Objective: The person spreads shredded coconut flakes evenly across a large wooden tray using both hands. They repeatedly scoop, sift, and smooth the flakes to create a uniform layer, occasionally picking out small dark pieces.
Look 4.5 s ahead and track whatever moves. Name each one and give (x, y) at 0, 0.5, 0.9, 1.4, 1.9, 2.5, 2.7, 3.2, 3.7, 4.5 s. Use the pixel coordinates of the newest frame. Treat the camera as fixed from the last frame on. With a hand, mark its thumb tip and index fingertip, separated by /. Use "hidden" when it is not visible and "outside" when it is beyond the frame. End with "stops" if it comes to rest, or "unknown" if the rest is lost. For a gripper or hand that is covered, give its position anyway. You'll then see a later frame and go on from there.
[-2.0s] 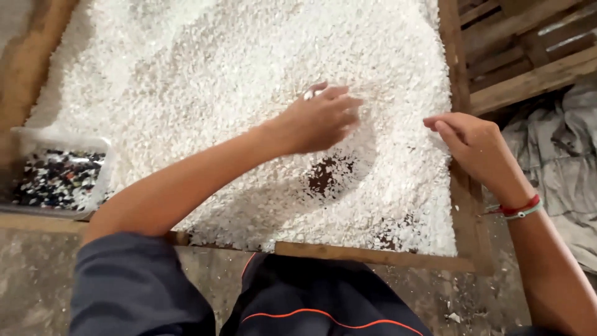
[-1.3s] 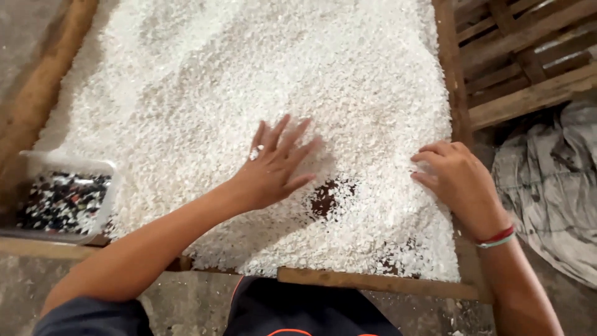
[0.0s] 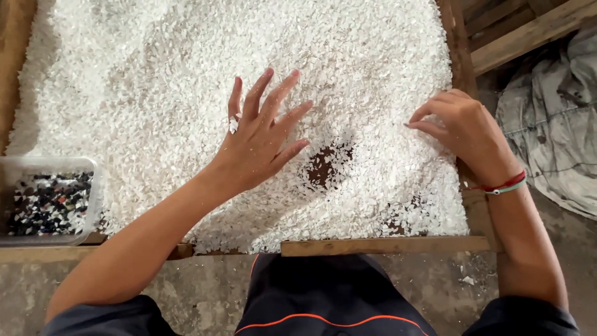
pile of white shredded flakes: (257, 107) (257, 107) (257, 119) (260, 126) (259, 115) (255, 116) (253, 119) (256, 127) (249, 99) (289, 96)
left hand: (309, 141)/(312, 107) (263, 107)/(266, 101) (289, 209)/(307, 161) (295, 197)/(309, 152) (280, 163)/(293, 121) (278, 152)/(292, 119) (279, 150)/(290, 118) (269, 136)/(272, 113) (286, 148)/(285, 116) (326, 111)/(315, 76)
right hand: (415, 126)/(419, 122) (492, 116)/(476, 115) (430, 165)/(421, 178) (338, 124)/(358, 135) (374, 93)/(385, 110) (355, 118)/(335, 129) (362, 110)/(337, 124) (364, 130)/(363, 100) (351, 131)/(349, 129) (316, 65)/(288, 87)

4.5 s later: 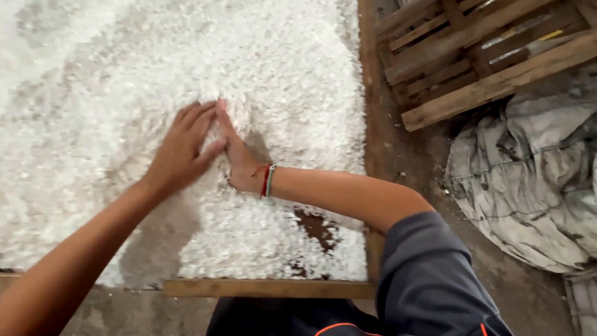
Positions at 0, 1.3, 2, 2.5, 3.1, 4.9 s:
pile of white shredded flakes: (196, 126) (172, 143) (169, 144) (166, 157) (164, 151) (200, 158)
left hand: (229, 144)/(224, 110) (194, 104)/(212, 108) (196, 130)/(214, 113) (193, 117)/(215, 110) (196, 201)/(204, 182) unknown
right hand: (224, 100)/(200, 117) (259, 124)/(228, 142) (249, 132)/(262, 143) (274, 126)/(274, 117) (297, 193)/(269, 190) (259, 107)/(246, 92)

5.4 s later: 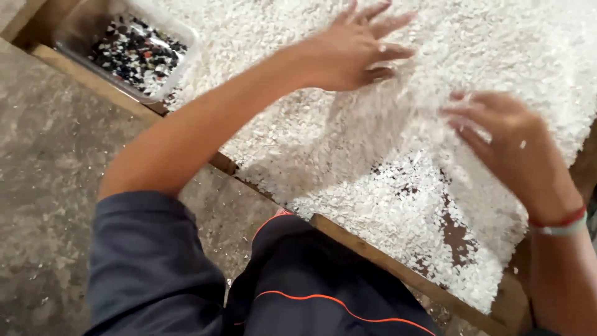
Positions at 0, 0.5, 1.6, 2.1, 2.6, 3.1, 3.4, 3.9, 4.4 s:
pile of white shredded flakes: (382, 112) (359, 86) (341, 79) (348, 74) (351, 81) (384, 86) (397, 85) (467, 157) (463, 123)
left hand: (391, 77)/(403, 60) (265, 178)/(292, 158) unknown
right hand: (453, 127)/(444, 111) (341, 208)/(323, 184) outside outside outside (556, 74)/(524, 51) (494, 177)/(475, 162) (535, 205)/(528, 189) (542, 170)/(546, 160)

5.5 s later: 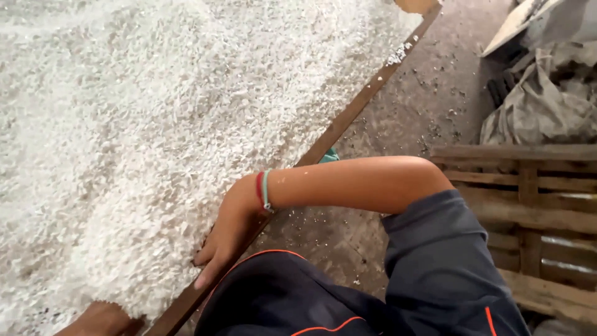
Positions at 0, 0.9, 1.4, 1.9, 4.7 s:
pile of white shredded flakes: (159, 131) (109, 163) (127, 168) (139, 170) (148, 183)
left hand: (141, 326)/(152, 303) (142, 301)/(141, 301) (130, 241)/(141, 235) (92, 166)/(105, 130) (115, 167)/(121, 159)
right hand: (200, 290)/(197, 261) (174, 281)/(233, 247) (220, 180)/(211, 186) (146, 105)/(150, 115) (189, 120)/(179, 130)

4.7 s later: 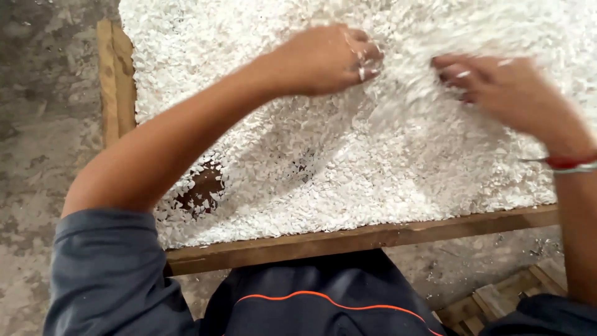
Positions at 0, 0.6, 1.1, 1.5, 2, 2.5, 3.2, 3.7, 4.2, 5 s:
pile of white shredded flakes: (364, 98) (354, 113) (351, 119) (357, 100) (354, 103) (350, 115) (350, 115) (550, 57) (495, 76) (462, 74)
left hand: (384, 72)/(381, 64) (373, 154)/(338, 158) (340, 188)/(336, 162) (328, 101)/(336, 107) (320, 120)/(324, 115) (319, 158)/(350, 141) (450, 167)/(429, 151) (465, 157)/(420, 167) (479, 158)/(422, 146) (484, 77)/(464, 84)
right hand: (470, 73)/(442, 73) (366, 152)/(341, 142) (368, 190)/(358, 163) (417, 140)/(403, 113) (405, 115)/(442, 99) (509, 145)/(493, 89) outside outside (509, 142)/(492, 137) (556, 66)/(553, 59)

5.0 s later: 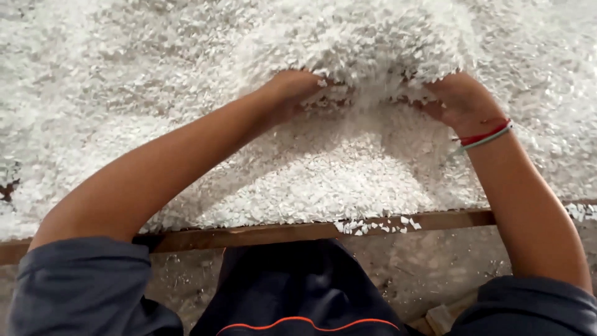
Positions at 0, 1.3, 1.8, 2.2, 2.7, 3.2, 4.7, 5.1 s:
pile of white shredded flakes: (326, 84) (278, 102) (276, 103) (258, 110) (259, 107) (266, 113) (254, 114) (252, 122)
left hand: (331, 86)/(327, 94) (258, 117)/(278, 87) (253, 87)/(246, 73) (236, 140)/(237, 127) (255, 134)/(268, 128) (242, 121)/(261, 118) (258, 128)/(271, 126) (175, 55)/(190, 55)
right hand: (415, 82)/(415, 76) (407, 64)/(409, 14) (304, 28)/(327, 55) (303, 28)/(308, 45) (324, 129)/(340, 119) (346, 104)/(324, 119) (326, 136)/(313, 120) (360, 95)/(359, 86)

